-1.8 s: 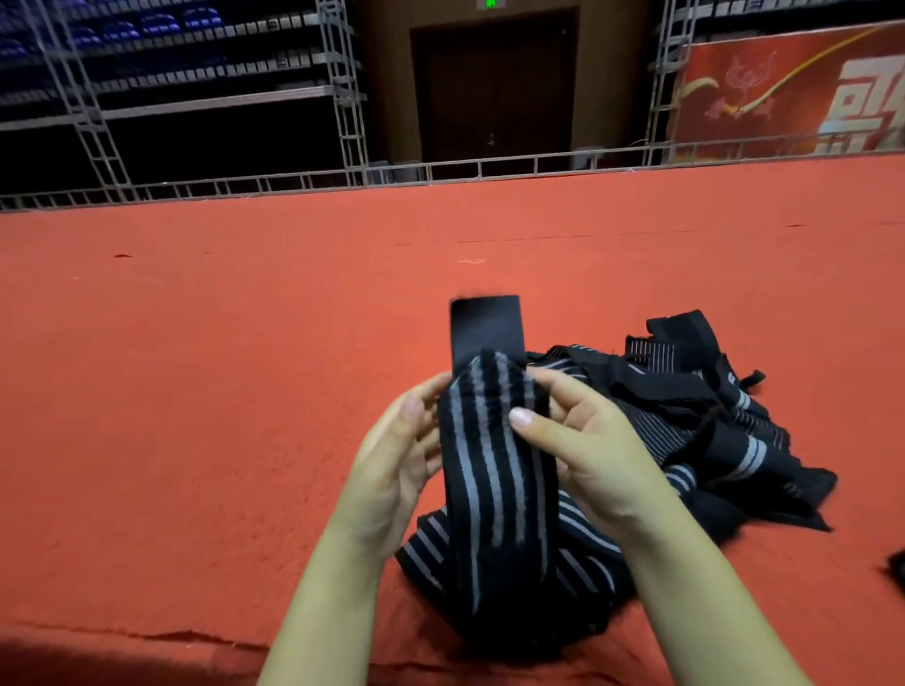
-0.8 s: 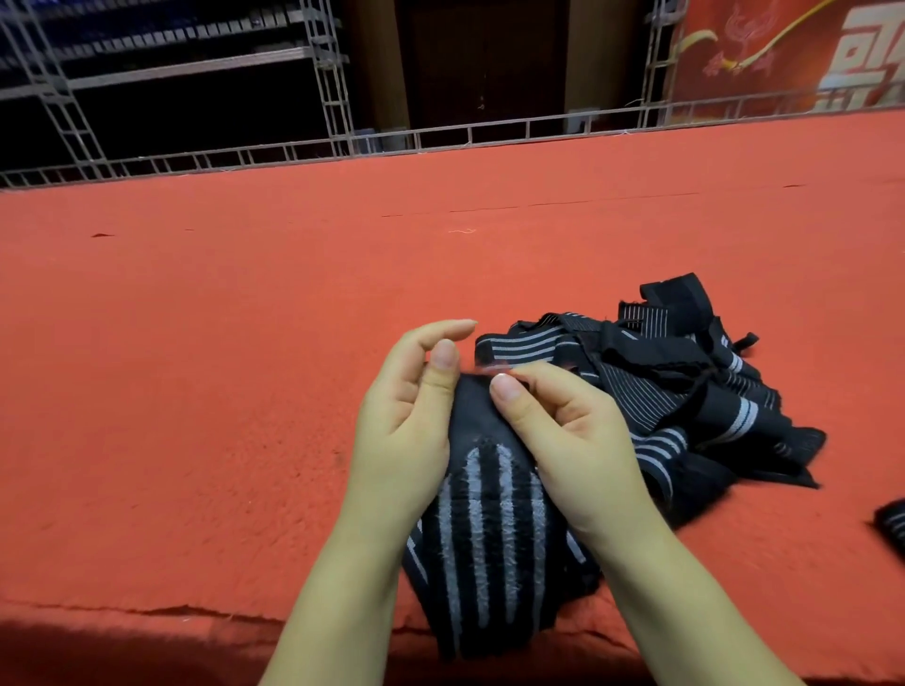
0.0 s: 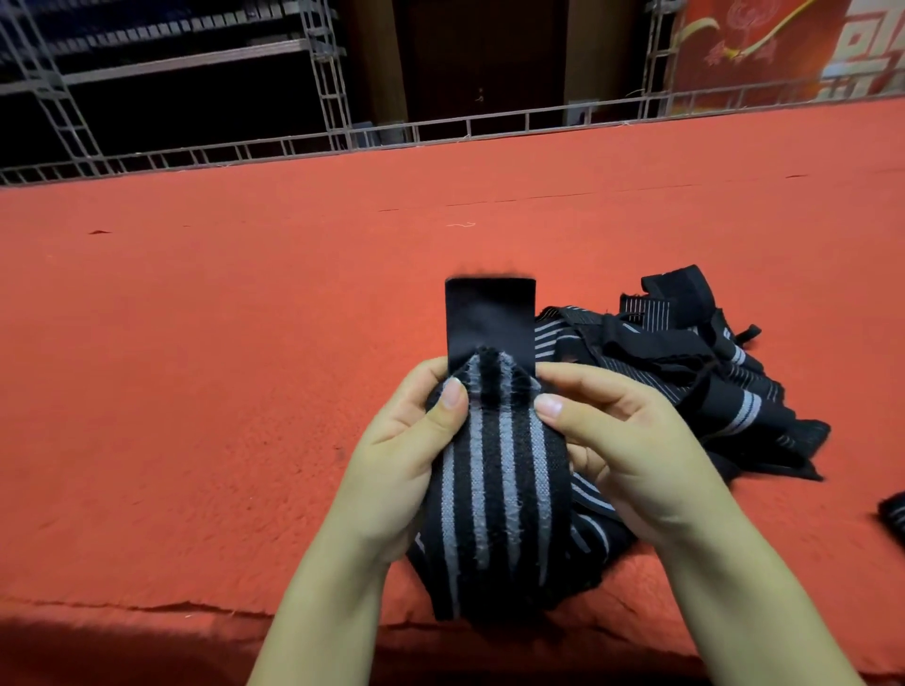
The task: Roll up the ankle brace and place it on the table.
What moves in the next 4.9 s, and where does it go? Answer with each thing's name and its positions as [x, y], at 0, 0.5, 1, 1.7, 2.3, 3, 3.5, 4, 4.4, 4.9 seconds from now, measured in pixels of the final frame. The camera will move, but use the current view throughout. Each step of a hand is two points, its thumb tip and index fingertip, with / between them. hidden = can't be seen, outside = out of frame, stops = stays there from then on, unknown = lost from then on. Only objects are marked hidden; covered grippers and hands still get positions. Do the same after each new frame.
black ankle brace with wide grey stripes: [495, 453] [494, 470] [493, 466] [504, 458] [512, 451] [489, 467] [490, 442] [498, 442] [520, 413] [518, 402]
left hand: [464, 391]/[496, 371] [457, 364]/[484, 380] [493, 419]/[455, 333] [499, 429]/[502, 378] [492, 412]/[501, 378] [472, 393]/[472, 351] [476, 429]/[463, 359] [496, 428]/[488, 362] [502, 441]/[480, 358] [511, 442]/[458, 306]
right hand: [537, 415]/[513, 381] [544, 404]/[531, 396] [502, 429]/[504, 382] [508, 403]/[515, 358] [525, 394]/[525, 355] [500, 411]/[479, 402] [507, 421]/[504, 327] [496, 428]/[510, 359] [524, 397]/[546, 336] [522, 398]/[545, 348]

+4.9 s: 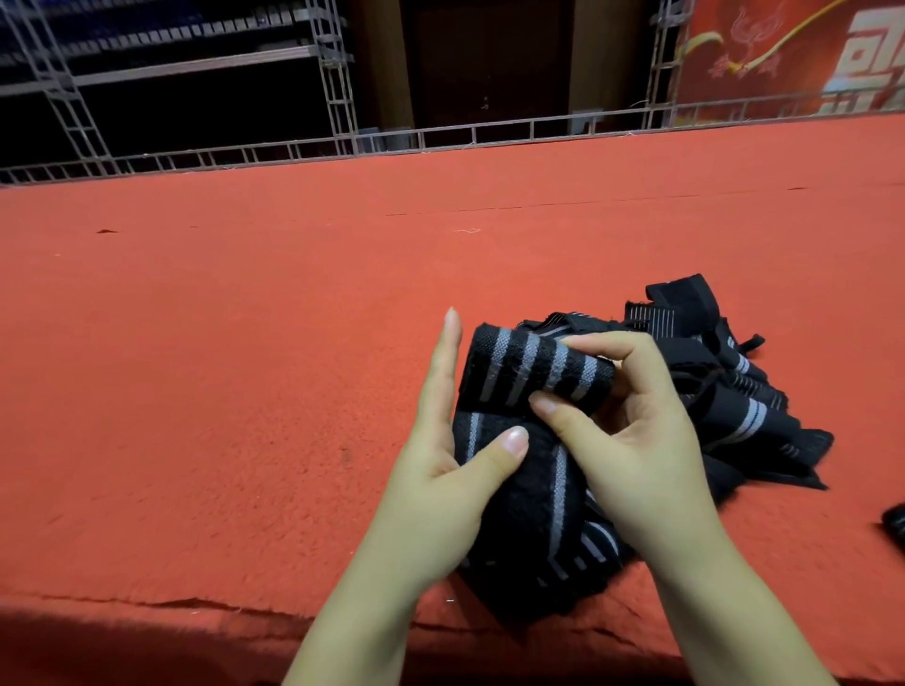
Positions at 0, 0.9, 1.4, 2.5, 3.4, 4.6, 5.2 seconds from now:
black ankle brace with wide grey stripes: [532, 403] [508, 435] [500, 428] [520, 411] [517, 430] [525, 438] [546, 409]
left hand: [523, 442]/[475, 308] [491, 404]/[466, 393] [506, 451]/[499, 352] [514, 422]/[476, 313] [500, 420]/[489, 337] [523, 426]/[509, 376] [531, 412]/[488, 329]
right hand: [535, 400]/[559, 350] [524, 417]/[513, 385] [512, 423]/[505, 358] [520, 423]/[556, 354] [538, 406]/[523, 355] [532, 448]/[535, 367] [550, 404]/[585, 336]

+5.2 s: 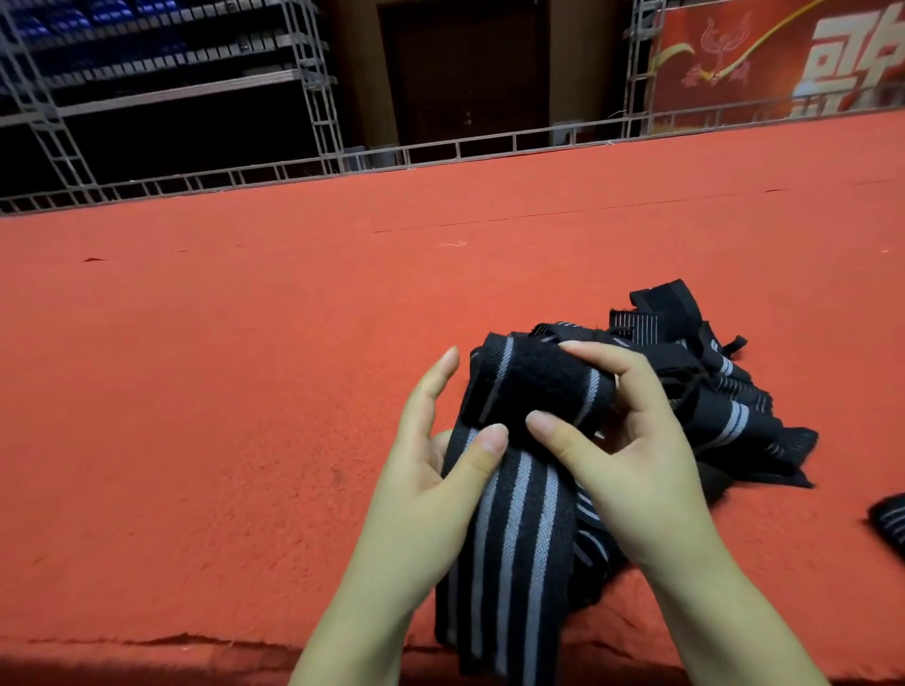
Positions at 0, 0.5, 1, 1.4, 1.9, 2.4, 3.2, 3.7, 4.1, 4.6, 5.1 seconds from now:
black ankle brace with wide grey stripes: [526, 424] [499, 454] [497, 447] [509, 437] [523, 442] [510, 435] [549, 498] [873, 447] [892, 412] [881, 442] [892, 447]
left hand: [512, 428]/[466, 347] [487, 418]/[484, 376] [490, 467]/[472, 363] [516, 475]/[448, 347] [508, 454]/[514, 397] [459, 431]/[495, 376] [484, 527]/[562, 426] [698, 453]/[703, 426] [802, 444]/[811, 428] [790, 442]/[799, 428] [744, 452]/[754, 438]
right hand: [530, 419]/[559, 352] [490, 479]/[502, 420] [520, 448]/[495, 391] [526, 458]/[529, 369] [533, 467]/[530, 383] [502, 479]/[515, 400] [564, 492]/[543, 435] outside/[896, 410] [903, 397]/outside [888, 422]/[894, 413] outside

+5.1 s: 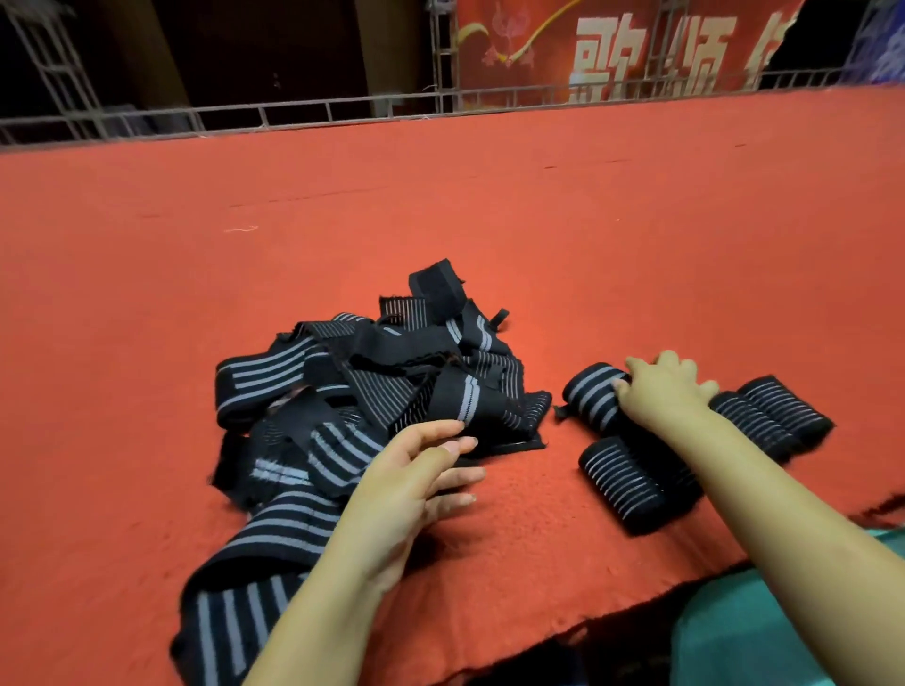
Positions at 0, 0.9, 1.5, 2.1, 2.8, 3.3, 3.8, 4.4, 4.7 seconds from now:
black ankle brace with thin pinstripes: [382, 395] [327, 337] [247, 420] [290, 447] [343, 462] [322, 493] [22, 646] [4, 622] [99, 642]
left hand: [455, 444]/[465, 427] [243, 388]/[286, 379] [224, 432]/[232, 405] [141, 417]/[153, 409] [343, 374]/[340, 349] [291, 375]/[309, 400] [16, 518]/[7, 559] outside [59, 520]/[100, 461]
right hand: [615, 374]/[628, 363] [347, 309]/[343, 314] [288, 452]/[285, 451] [311, 402]/[316, 384] [357, 467]/[369, 461] [354, 478]/[350, 471] outside [29, 628]/[37, 601] [149, 474]/[139, 476]

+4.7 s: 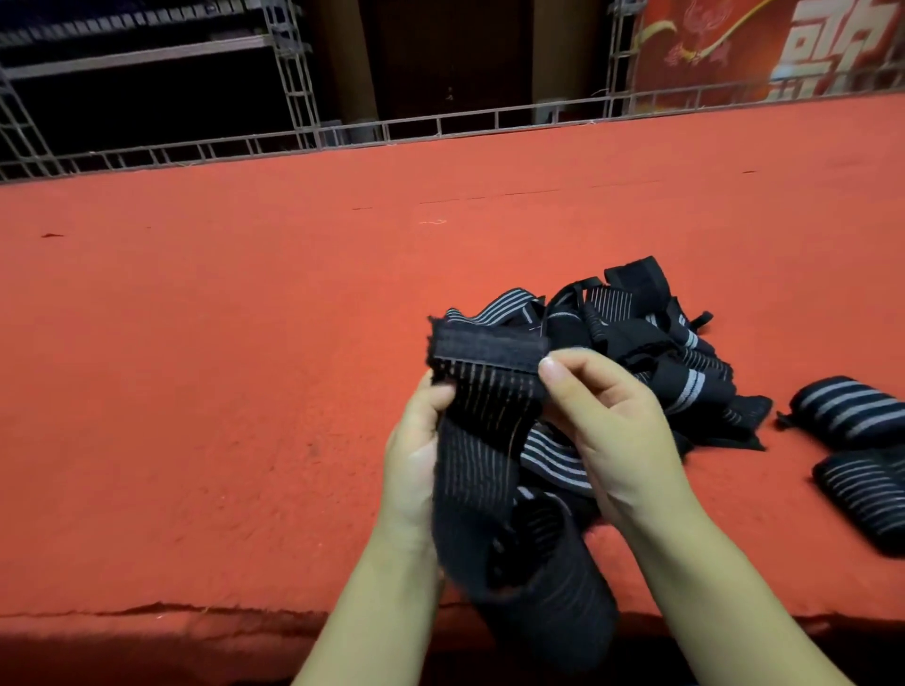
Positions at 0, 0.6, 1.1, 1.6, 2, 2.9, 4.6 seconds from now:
black ankle brace with thin pinstripes: [481, 474] [578, 483] [573, 453] [555, 425] [541, 439] [479, 491] [443, 492]
black ankle brace with thin pinstripes: [636, 342] [636, 342] [622, 331] [652, 212] [518, 298] [484, 348] [387, 380]
left hand: [473, 386]/[493, 355] [561, 385]/[568, 376] [558, 373]/[565, 367] [511, 341]/[524, 308] [499, 282]/[499, 302] [383, 342]/[389, 331] [347, 323]/[362, 320]
right hand: [532, 368]/[523, 368] [666, 311]/[674, 298] [648, 322]/[653, 320] [680, 161]/[678, 167] [518, 308]/[517, 295] [618, 374]/[598, 374] [543, 285]/[558, 266]

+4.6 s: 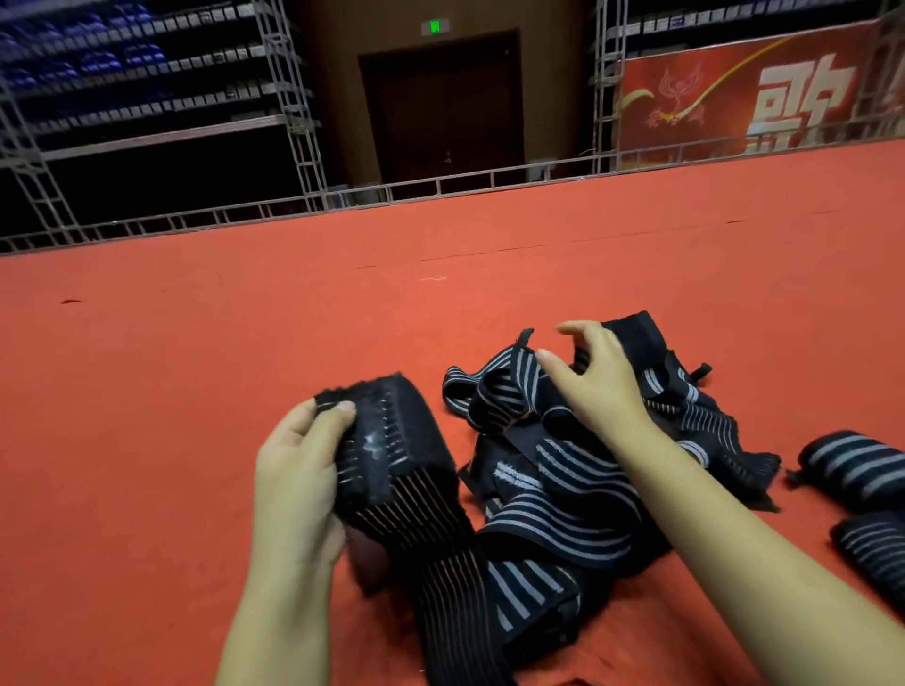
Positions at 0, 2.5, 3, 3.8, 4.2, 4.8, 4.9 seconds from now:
black ankle brace with thin pinstripes: [445, 573] [516, 640] [512, 637] [488, 683] [451, 642] [442, 581] [441, 585]
black ankle brace with thin pinstripes: [389, 453] [567, 476] [564, 481] [471, 452] [473, 430] [452, 415] [463, 445]
left hand: [349, 399]/[363, 397] [504, 426]/[552, 403] [538, 419]/[508, 418] [411, 265]/[417, 267] [404, 238]/[406, 237] [389, 215]/[397, 211] [403, 246]/[417, 241]
right hand: [540, 350]/[552, 331] [590, 396]/[594, 388] [567, 398]/[571, 383] [508, 521]/[536, 421] [502, 549]/[530, 462] [520, 547]/[537, 453] [536, 503]/[546, 430]

